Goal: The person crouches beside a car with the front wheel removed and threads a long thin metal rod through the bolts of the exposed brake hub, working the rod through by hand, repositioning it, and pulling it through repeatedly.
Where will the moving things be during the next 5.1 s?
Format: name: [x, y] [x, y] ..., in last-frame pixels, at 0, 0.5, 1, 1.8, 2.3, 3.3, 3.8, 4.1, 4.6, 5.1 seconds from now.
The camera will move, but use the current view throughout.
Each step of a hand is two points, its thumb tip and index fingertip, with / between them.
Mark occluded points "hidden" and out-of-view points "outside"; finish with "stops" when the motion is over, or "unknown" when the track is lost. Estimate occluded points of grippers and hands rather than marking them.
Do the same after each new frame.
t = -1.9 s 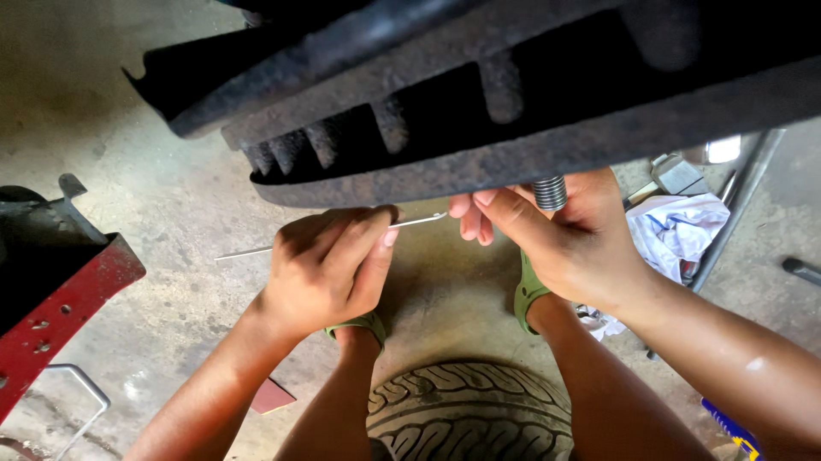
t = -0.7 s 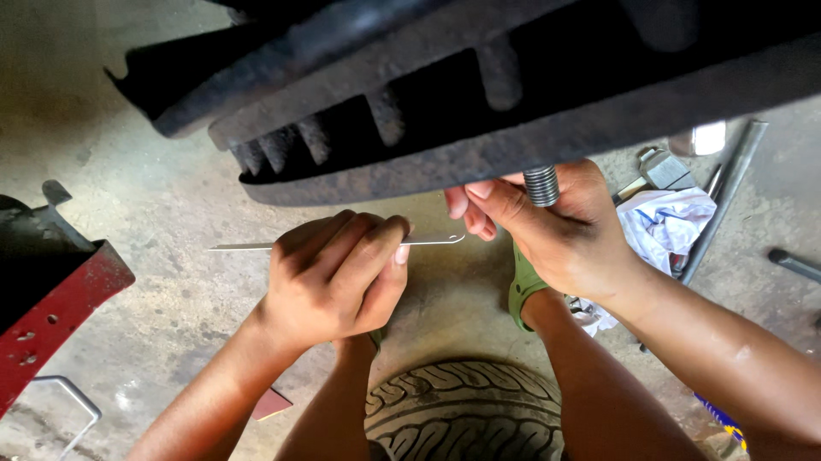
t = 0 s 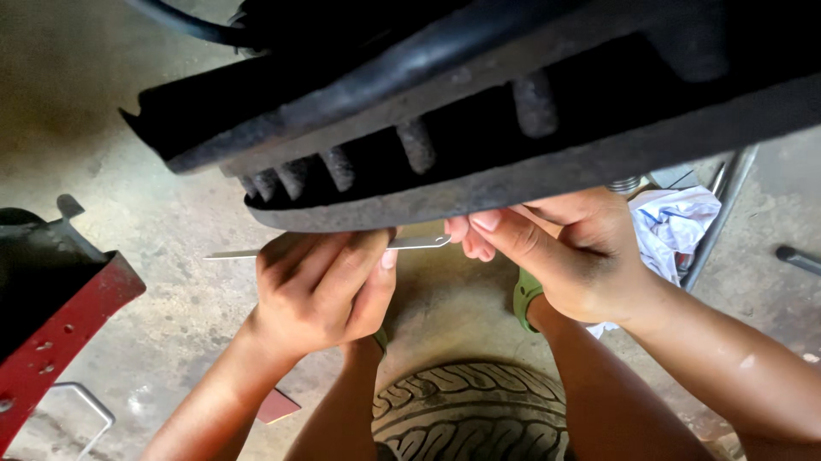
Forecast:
thin hacksaw blade: [328, 248] [288, 252] [228, 307] [215, 286] [218, 295] [229, 278] [243, 282] [238, 279] [239, 276] [258, 269]
left hand: [386, 246]/[386, 224] [343, 253]/[353, 216] [324, 251]/[350, 220] [328, 235]/[339, 217] [337, 244]/[361, 198] [331, 235]/[362, 188] [335, 238]/[354, 202] [335, 228]/[353, 201] [327, 228]/[343, 211] [329, 235]/[343, 208]
right hand: [487, 226]/[460, 224] [484, 221]/[494, 231] [473, 221]/[475, 182] [476, 177]/[461, 160] [509, 169]/[475, 165] [515, 166]/[480, 155] [522, 157]/[483, 151] [510, 160]/[464, 141] [510, 171]/[466, 156] [519, 170]/[471, 159]

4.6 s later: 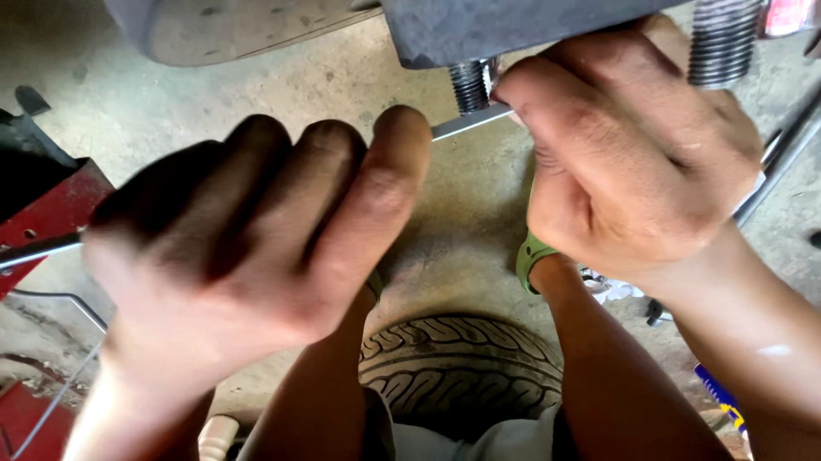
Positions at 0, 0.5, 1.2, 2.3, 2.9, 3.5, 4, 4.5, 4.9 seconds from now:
thin hacksaw blade: [269, 186] [288, 181] [321, 159] [303, 197] [337, 191] [277, 194] [171, 210] [211, 239] [331, 174]
left hand: [368, 142]/[387, 124] [366, 152]/[385, 123] [377, 144]/[405, 111] [373, 164]/[393, 129] [399, 169]/[394, 161] [376, 185]/[399, 98] [289, 190]/[287, 152] [302, 206]/[308, 165] [375, 162]/[383, 143]
right hand: [563, 106]/[522, 80] [574, 106]/[528, 84] [599, 114]/[541, 95] [547, 103]/[536, 98] [580, 106]/[554, 88] [571, 121]/[539, 104] [525, 138]/[489, 116] [472, 113]/[455, 143] [520, 136]/[501, 138]

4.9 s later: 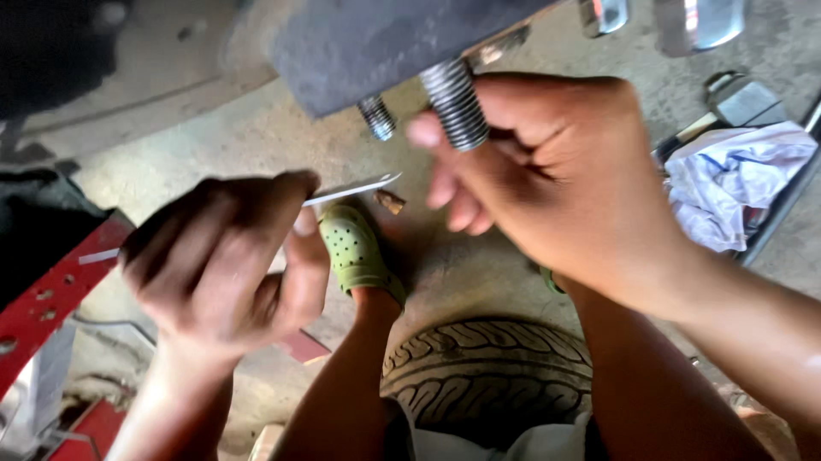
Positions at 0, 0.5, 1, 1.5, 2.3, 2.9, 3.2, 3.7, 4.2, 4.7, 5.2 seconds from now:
thin hacksaw blade: [250, 215] [207, 204] [195, 213] [211, 227] [210, 246] [185, 255] [204, 239] [202, 237] [184, 252] [230, 222] [186, 239]
left hand: [298, 196]/[299, 180] [291, 170]/[300, 156] [291, 177]/[309, 136] [315, 183]/[325, 135] [274, 207]/[283, 174] [244, 219]/[256, 187] [261, 237]/[272, 214] [254, 233]/[274, 242] [270, 220]/[275, 205] [287, 225]/[291, 213] [283, 238]/[282, 232]
right hand: [446, 151]/[432, 154] [436, 156]/[430, 126] [449, 124]/[431, 113] [463, 119]/[433, 109] [478, 123]/[430, 104] [464, 127]/[419, 111] [465, 121]/[425, 104] [451, 121]/[416, 105] [461, 126]/[425, 106] [480, 127]/[436, 109] [475, 133]/[422, 111]

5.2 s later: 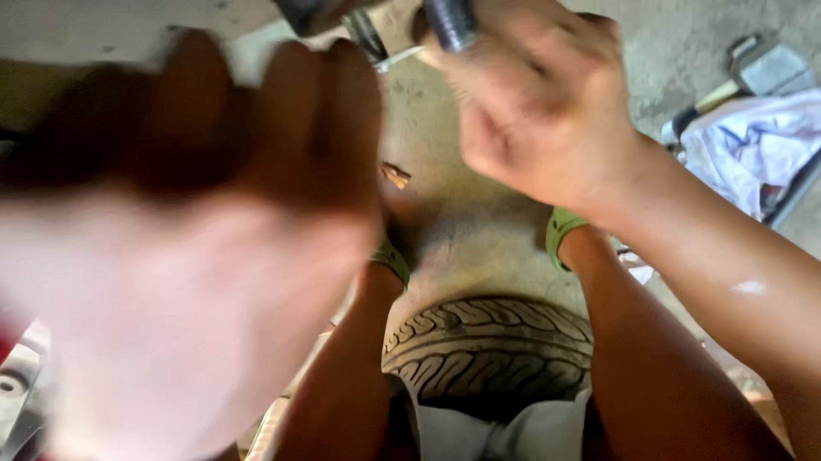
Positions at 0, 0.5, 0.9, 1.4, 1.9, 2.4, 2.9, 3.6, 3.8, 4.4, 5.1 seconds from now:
thin hacksaw blade: [186, 160] [214, 159] [214, 145] [241, 155] [234, 137] [235, 136] [229, 139] [381, 137] [373, 140] [325, 340] [420, 449]
chrome lug nut: hidden hidden hidden hidden hidden hidden hidden [669, 161] [669, 161] [639, 161] [530, 191]
left hand: [286, 161]/[285, 149] [290, 163]/[280, 151] [281, 162]/[281, 130] [305, 94]/[322, 38] [293, 139]/[309, 86] [297, 118]/[307, 82] [287, 127]/[287, 98] [349, 133]/[372, 107] [357, 128]/[382, 102] [393, 311]/[375, 306] [480, 439]/[474, 423]
right hand: [491, 71]/[434, 39] [499, 62]/[452, 40] [517, 55]/[466, 35] [524, 44]/[479, 17] [502, 89]/[481, 39] [499, 61]/[490, 0] [467, 130]/[456, 113] [668, 124]/[688, 126] [687, 158]/[712, 162] [622, 169]/[651, 151] [519, 228]/[532, 200]

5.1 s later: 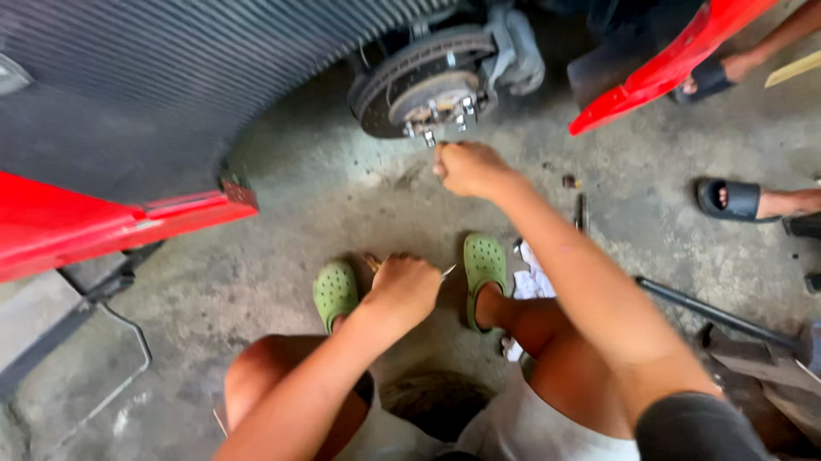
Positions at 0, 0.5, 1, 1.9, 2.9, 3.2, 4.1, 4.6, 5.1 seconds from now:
thin hacksaw blade: [385, 320] [361, 226] [358, 188] [364, 171] [358, 170] stops
chrome lug nut: [440, 149] [421, 124] [414, 152] [407, 122] stops
left hand: [424, 290]/[420, 294] [368, 218]/[366, 222] [366, 165]/[353, 175] [372, 144]/[358, 157] [364, 147]/[352, 161] stops
right hand: [438, 170]/[442, 168] [403, 112]/[406, 123] [404, 152]/[413, 144] [408, 120]/[412, 121] [415, 117]/[400, 130] [415, 116]/[403, 124] [406, 119]/[403, 122] [420, 115]/[400, 122] [410, 124]/[405, 128]

